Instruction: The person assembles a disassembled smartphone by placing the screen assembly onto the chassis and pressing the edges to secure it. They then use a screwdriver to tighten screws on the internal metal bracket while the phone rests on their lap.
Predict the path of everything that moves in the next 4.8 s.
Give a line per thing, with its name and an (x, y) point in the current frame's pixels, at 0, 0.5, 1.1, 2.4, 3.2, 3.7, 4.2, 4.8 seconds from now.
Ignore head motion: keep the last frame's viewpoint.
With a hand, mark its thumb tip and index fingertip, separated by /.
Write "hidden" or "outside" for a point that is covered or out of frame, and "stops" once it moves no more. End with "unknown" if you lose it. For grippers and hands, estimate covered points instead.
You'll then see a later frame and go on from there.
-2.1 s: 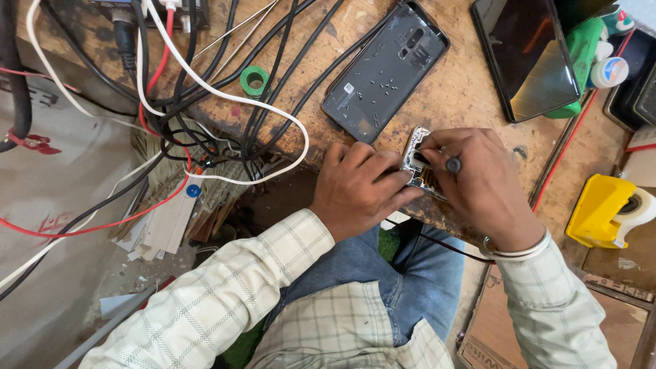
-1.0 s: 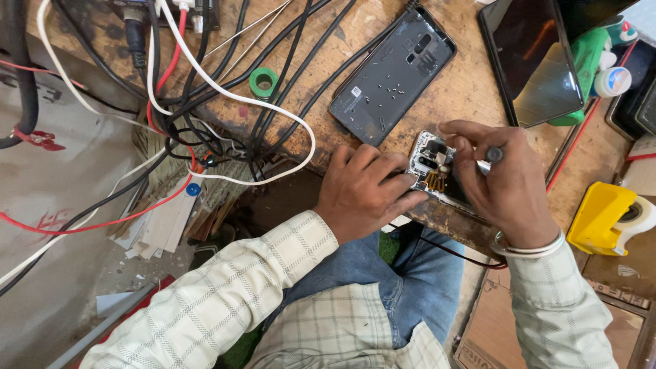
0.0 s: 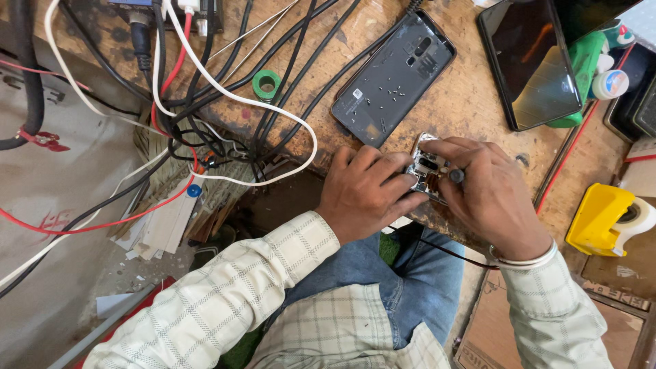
green precision screwdriver: (455, 176) (453, 179) (451, 179) (526, 137) (490, 147) (490, 138) (474, 134) (469, 135)
right hand: (437, 172)/(454, 158) (439, 174)/(456, 159) (435, 175)/(454, 162) (512, 145)/(557, 130) (473, 148)/(524, 130) (461, 142)/(492, 115) (460, 145)/(472, 106) (466, 146)/(475, 124)

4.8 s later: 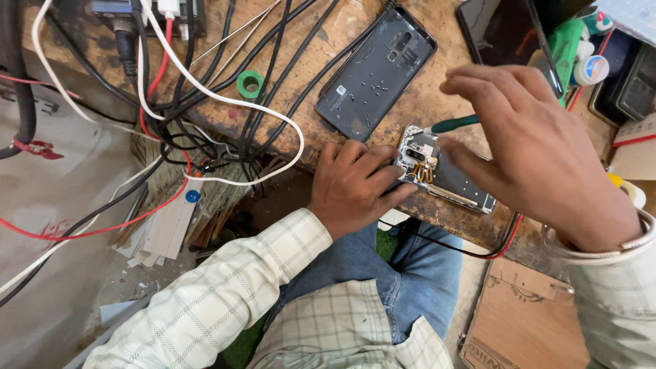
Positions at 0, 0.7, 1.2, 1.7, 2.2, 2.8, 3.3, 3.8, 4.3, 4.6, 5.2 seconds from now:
green precision screwdriver: (455, 123) (461, 124) (480, 114) (472, 118) (464, 117) (465, 116) (467, 117) (460, 119) (475, 126) (503, 139) (507, 154)
right hand: (452, 134)/(461, 113) (444, 140)/(452, 97) (466, 121)/(482, 85) (454, 124)/(470, 85) (447, 119)/(457, 77) (446, 121)/(452, 91) (445, 128)/(456, 99) (448, 127)/(462, 102) (440, 127)/(464, 95) (479, 140)/(497, 119) (480, 151)/(505, 128)

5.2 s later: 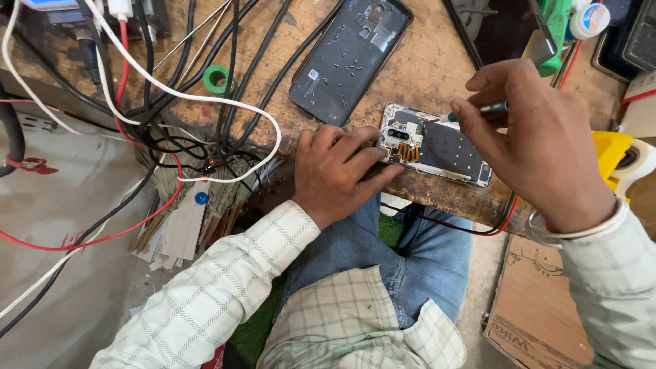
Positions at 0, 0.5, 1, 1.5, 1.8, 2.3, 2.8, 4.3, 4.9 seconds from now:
green precision screwdriver: (486, 109) (483, 102) (480, 97) (476, 99) (480, 92) (469, 91) (381, 58) (521, 196) (544, 174)
right hand: (457, 109)/(481, 80) (464, 107)/(480, 82) (458, 108)/(472, 62) (454, 109)/(459, 61) (453, 105)/(456, 55) (462, 86)/(474, 50) (364, 66)/outside (504, 174)/(552, 152) (611, 177)/(624, 183)

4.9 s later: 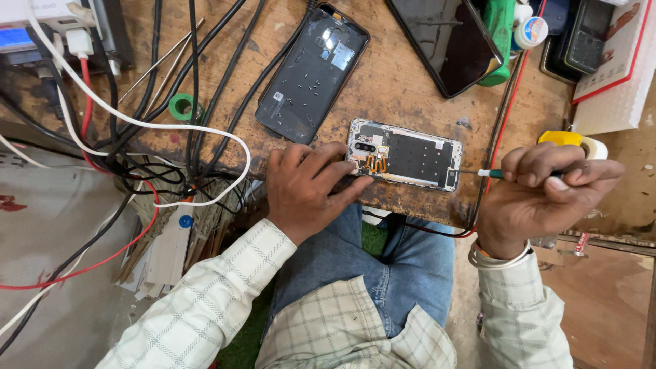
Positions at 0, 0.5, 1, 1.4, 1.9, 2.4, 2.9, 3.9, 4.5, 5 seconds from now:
green precision screwdriver: (502, 174) (490, 171) (497, 154) (492, 163) (491, 158) (500, 163) (515, 122) (488, 120) (477, 209) (525, 220)
right hand: (559, 172)/(572, 177) (541, 166)/(558, 170) (494, 153)/(517, 120) (488, 163)/(502, 141) (485, 168)/(494, 136) (489, 172)/(500, 145) (466, 119)/(471, 83) (455, 126)/(498, 70) (455, 189)/(488, 180) (509, 199)/(565, 186)

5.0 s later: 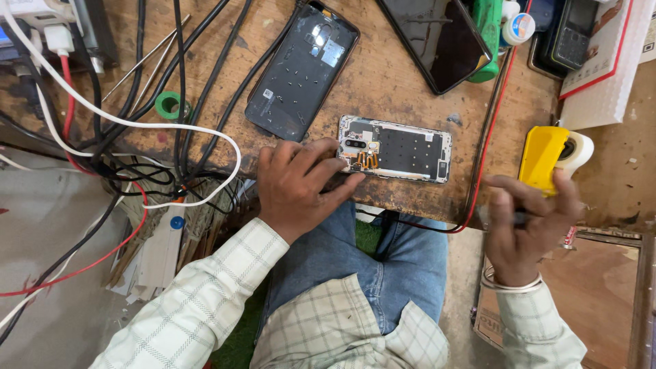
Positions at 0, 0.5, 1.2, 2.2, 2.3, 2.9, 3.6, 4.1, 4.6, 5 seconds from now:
green precision screwdriver: (518, 217) (522, 195) (511, 195) (486, 185) (495, 183) (494, 175) (344, 77) (417, 125) (474, 162) (464, 168)
right hand: (502, 196)/(556, 182) (488, 202)/(572, 199) (469, 193)/(566, 204) (477, 193)/(502, 171) (478, 190)/(502, 169) (483, 193)/(514, 148) (325, 85)/(343, 11) (316, 77)/(296, 21) (457, 159)/(471, 127) (455, 157)/(468, 126)

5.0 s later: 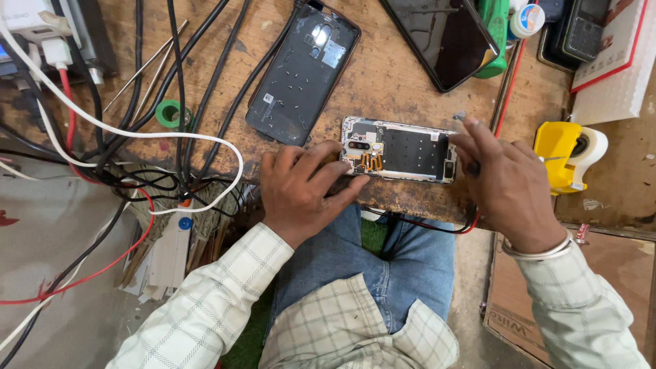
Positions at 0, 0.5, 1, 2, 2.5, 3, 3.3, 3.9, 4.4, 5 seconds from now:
green precision screwdriver: (474, 167) (551, 148) (468, 163) (491, 170) (497, 143) (499, 138) (492, 141) (493, 132) (482, 130) (322, 79)
right hand: (464, 156)/(477, 124) (533, 133)/(553, 130) (457, 154)/(468, 118) (486, 161)/(495, 133) (511, 133)/(536, 137) (500, 134)/(535, 102) (494, 135)/(514, 108) (488, 133)/(506, 96) (482, 117)/(507, 76) (309, 85)/(302, 8)

